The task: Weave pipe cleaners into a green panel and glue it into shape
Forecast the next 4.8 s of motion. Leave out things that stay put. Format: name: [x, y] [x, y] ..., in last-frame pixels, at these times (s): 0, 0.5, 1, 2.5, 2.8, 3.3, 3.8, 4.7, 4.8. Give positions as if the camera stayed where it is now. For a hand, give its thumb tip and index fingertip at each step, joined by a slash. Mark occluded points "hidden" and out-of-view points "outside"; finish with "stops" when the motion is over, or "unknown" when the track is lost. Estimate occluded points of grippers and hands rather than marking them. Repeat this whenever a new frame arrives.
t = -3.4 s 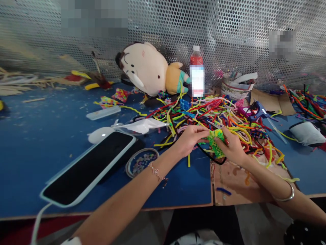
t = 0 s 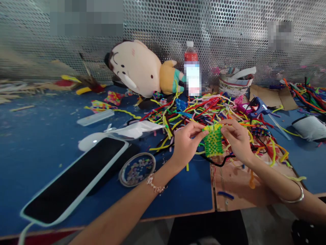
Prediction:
green and yellow woven pipe cleaner panel: [213, 140] [210, 145] [209, 146] [209, 145] [209, 146] [209, 146] [208, 148] stops
left hand: [210, 129]/[203, 132] [215, 137]/[210, 136] [212, 137]/[209, 137] [212, 137]/[210, 136] [212, 137]/[211, 136] [213, 138]/[211, 138] [211, 139]/[210, 140] stops
right hand: [219, 128]/[217, 126] [218, 130]/[217, 132] [217, 132]/[213, 133] [217, 128]/[215, 132] [215, 129]/[217, 135] [215, 132]/[215, 137] [215, 135]/[214, 140] [214, 136]/[212, 140] [214, 136]/[212, 141]

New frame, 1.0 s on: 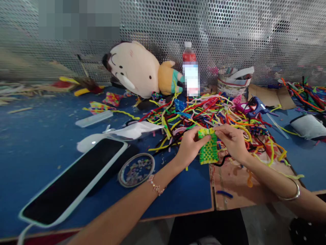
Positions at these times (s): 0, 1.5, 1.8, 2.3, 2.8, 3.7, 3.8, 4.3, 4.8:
right hand: [215, 132]/[211, 133] [215, 128]/[214, 131] [213, 129]/[215, 135] [214, 132]/[214, 137] [213, 135]/[213, 140] [212, 136]/[211, 139] [213, 136]/[210, 141] [216, 132]/[214, 138] [216, 132]/[215, 137]

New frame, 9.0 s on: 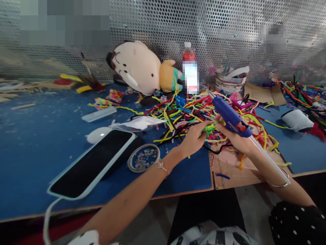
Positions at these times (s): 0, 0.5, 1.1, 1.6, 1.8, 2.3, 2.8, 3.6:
green and yellow woven pipe cleaner panel: [210, 129] [210, 130] [211, 130] [211, 131] [211, 131] [209, 131] [210, 130] [196, 118]
blue hot glue gun: [231, 117] [227, 118] [227, 116] [225, 117] [225, 117] [222, 119] [222, 120] [229, 125]
left hand: [204, 131]/[217, 124] [209, 130]/[216, 127] [207, 128]/[213, 125] [208, 128]/[210, 131] [208, 128]/[208, 133] [207, 128]/[209, 133] [207, 128]/[209, 134] [196, 116]/[193, 113]
right hand: [215, 125]/[219, 123] [211, 125]/[218, 125] [212, 123]/[216, 121] [211, 124]/[215, 122] [212, 125]/[212, 122] [209, 127]/[214, 125] [210, 127]/[215, 127] [216, 127]/[225, 132]

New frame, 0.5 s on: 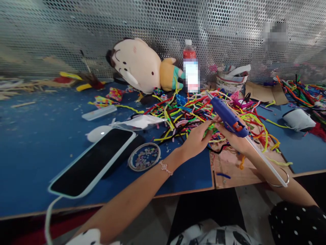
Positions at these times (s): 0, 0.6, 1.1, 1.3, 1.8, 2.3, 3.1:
green and yellow woven pipe cleaner panel: [211, 129] [212, 129] [212, 130] [211, 130] [210, 130] [210, 130] [197, 117]
blue hot glue gun: [228, 117] [229, 115] [227, 116] [227, 116] [223, 118] [223, 119] [231, 124]
left hand: [210, 129]/[217, 126] [208, 127]/[214, 124] [209, 127]/[211, 130] [209, 127]/[209, 133] [208, 127]/[210, 132] [208, 127]/[209, 133] [197, 115]/[194, 112]
right hand: [212, 124]/[219, 124] [213, 122]/[217, 120] [212, 123]/[216, 122] [213, 125]/[213, 121] [210, 126]/[215, 124] [211, 126]/[216, 126] [217, 126]/[226, 131]

